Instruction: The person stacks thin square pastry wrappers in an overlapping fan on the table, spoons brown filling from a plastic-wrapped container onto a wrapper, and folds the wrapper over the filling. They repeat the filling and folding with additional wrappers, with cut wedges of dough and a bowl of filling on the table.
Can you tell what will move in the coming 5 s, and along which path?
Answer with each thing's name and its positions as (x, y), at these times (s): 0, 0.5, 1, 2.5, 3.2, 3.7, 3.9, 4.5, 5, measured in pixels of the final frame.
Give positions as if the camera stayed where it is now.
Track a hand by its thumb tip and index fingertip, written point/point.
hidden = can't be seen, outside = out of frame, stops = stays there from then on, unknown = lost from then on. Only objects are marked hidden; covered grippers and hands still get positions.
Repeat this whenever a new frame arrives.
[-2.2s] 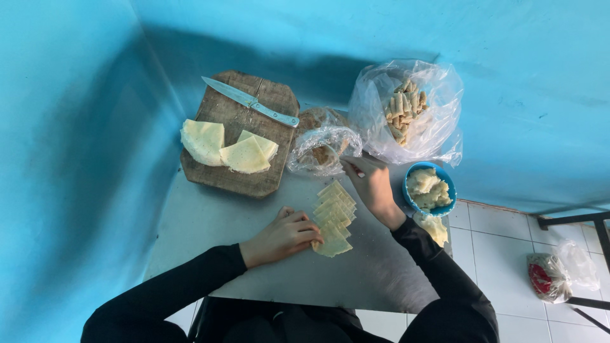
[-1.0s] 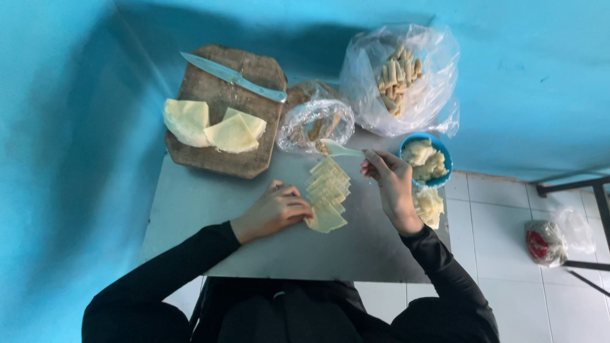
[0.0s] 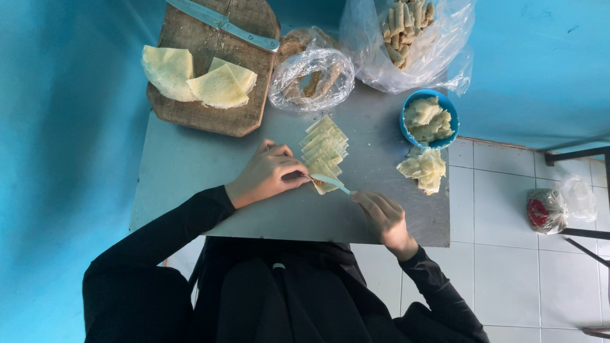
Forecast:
small white plastic spoon: (333, 182) (337, 180) (335, 85) (342, 176) (344, 172) (356, 140) (333, 90) (317, 93) (317, 93)
left hand: (307, 182)/(302, 175) (305, 184)/(304, 175) (302, 187)/(304, 178) (302, 183)/(302, 177) (301, 185)/(302, 180) (303, 189)/(306, 182) (304, 189)/(305, 181) (306, 189)/(310, 181) (300, 199)/(311, 188)
right hand: (357, 203)/(358, 194) (361, 200)/(363, 194) (357, 99)/(358, 92) (367, 186)/(367, 182) (372, 184)/(370, 178) (390, 146)/(384, 145) (353, 99)/(352, 87) (349, 200)/(344, 184) (345, 197)/(334, 182)

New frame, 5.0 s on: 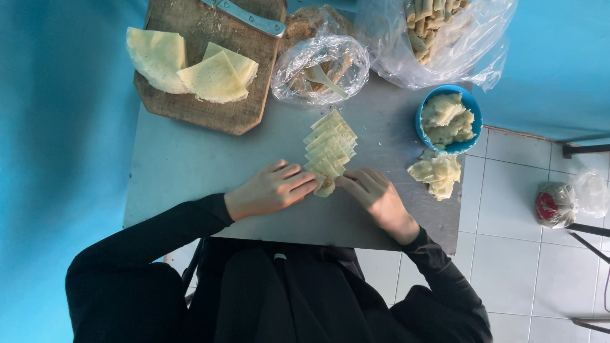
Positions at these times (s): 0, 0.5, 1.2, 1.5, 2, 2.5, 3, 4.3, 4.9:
thin pale pastry wrapper: (325, 184) (323, 185) (322, 185) (323, 180) (321, 181) (322, 178) (324, 177) (323, 171) (324, 165)
left hand: (303, 192)/(314, 182) (298, 189)/(314, 181) (307, 200)/(310, 184) (315, 190)/(311, 183) (311, 186)/(309, 178) (313, 184)/(309, 175) (315, 179)/(308, 171) (307, 181)/(317, 167) (318, 176)/(320, 163)
right hand: (349, 193)/(339, 177) (339, 198)/(328, 181) (343, 201)/(329, 189) (329, 190)/(332, 181) (335, 191)/(331, 182) (333, 185)/(335, 178) (337, 182)/(337, 173) (333, 179)/(329, 168) (331, 173)/(332, 164)

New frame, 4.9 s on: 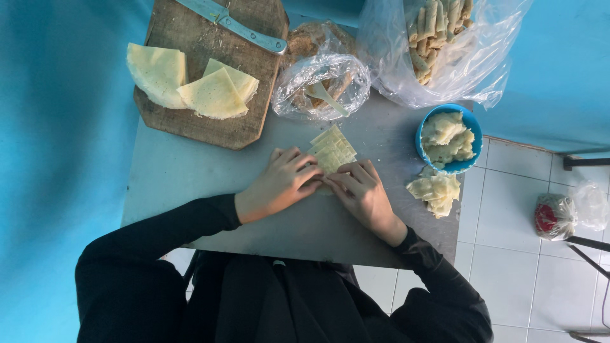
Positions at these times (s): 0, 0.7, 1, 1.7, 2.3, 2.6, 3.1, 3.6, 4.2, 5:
small white plastic spoon: (327, 98) (327, 98) (327, 98) (327, 98) (330, 92) (331, 89) (332, 100) (347, 99) (347, 172) (340, 171)
thin pale pastry wrapper: (323, 177) (322, 166) (335, 157) (419, 51) (425, 53) stops
left hand: (317, 188)/(319, 175) (307, 186)/(309, 173) (303, 188)/(304, 174) (302, 191)/(298, 178) (310, 190)/(307, 181) (304, 189)/(313, 176) (308, 185)/(316, 180) (310, 178)/(314, 173) (312, 176)/(311, 168) (315, 175)/(311, 168)
right hand: (331, 185)/(331, 176) (341, 178)/(329, 163) (333, 167)/(333, 152) (416, 57)/(423, 47) (348, 114)/(337, 85) (354, 112)/(343, 85) (353, 98)/(345, 90) (376, 102)/(367, 99) (372, 172)/(367, 165) (365, 181)/(360, 174)

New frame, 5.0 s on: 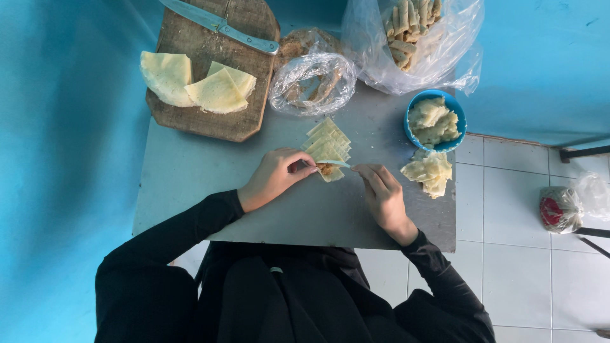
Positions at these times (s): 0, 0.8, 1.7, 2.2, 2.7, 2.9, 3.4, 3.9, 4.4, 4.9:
small white plastic spoon: (337, 163) (350, 157) (319, 92) stops
left hand: (314, 171)/(311, 165) (316, 174)/(313, 166) (314, 180)/(319, 155) (312, 183)/(319, 174) (309, 187)/(316, 179) (309, 188)/(315, 180) (306, 189)/(317, 179) (307, 194)/(314, 181) (315, 184)/(315, 176) (308, 182)/(314, 173)
right hand: (363, 175)/(357, 167) (374, 157)/(365, 154) (350, 171)/(346, 155) (345, 182)/(341, 171) (335, 183)/(330, 172) (336, 185)/(331, 173) (343, 194)/(327, 177) (346, 194)/(332, 182) (331, 180)/(334, 173) (334, 183)/(333, 174)

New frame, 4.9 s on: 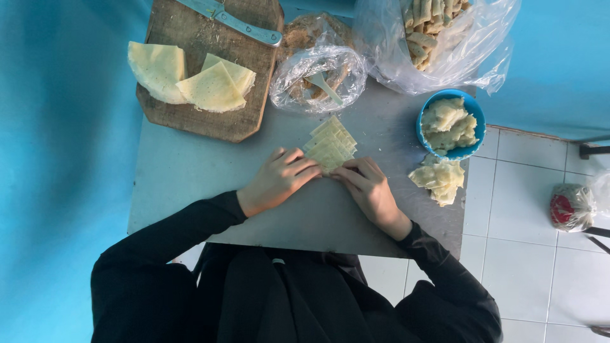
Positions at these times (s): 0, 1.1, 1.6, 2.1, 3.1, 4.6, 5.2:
thin pale pastry wrapper: (326, 171) (327, 171) (328, 171) (327, 165) (327, 152) (418, 47) hidden
left hand: (311, 178)/(317, 169) (316, 173)/(314, 165) (320, 177)/(316, 168) (321, 169)/(317, 161) (319, 165)/(322, 139) (297, 179)/(311, 168) (295, 176)/(314, 170)
right hand: (338, 180)/(337, 171) (338, 176)/(339, 168) (336, 177)/(340, 167) (338, 170)/(335, 160) (340, 165)/(330, 150) (420, 54)/(425, 41) (364, 97)/(375, 87)

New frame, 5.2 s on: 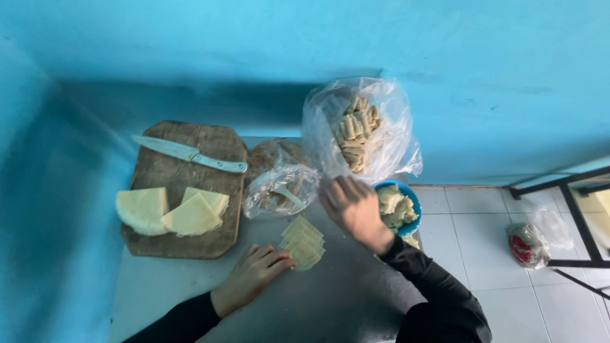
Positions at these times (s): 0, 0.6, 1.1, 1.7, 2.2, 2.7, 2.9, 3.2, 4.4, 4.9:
small white plastic spoon: (289, 195) (294, 186) (298, 180) (323, 231) (317, 244) (315, 244) (316, 241) (315, 241) (310, 211) (320, 254)
left hand: (273, 272)/(291, 262) (288, 259)/(299, 251) (288, 253)/(297, 245) (291, 254)/(291, 246) (292, 248)/(291, 242) (295, 250)/(291, 243) (293, 251)/(291, 245) (292, 252)/(290, 245) stops
right hand: (322, 191)/(329, 182) (303, 185)/(294, 173) (316, 177)/(305, 171) (348, 223)/(336, 220) (342, 245)/(330, 234) (344, 247)/(330, 237) (344, 244)/(332, 234) (342, 242)/(330, 233) (336, 212)/(325, 203) (345, 249)/(335, 242)

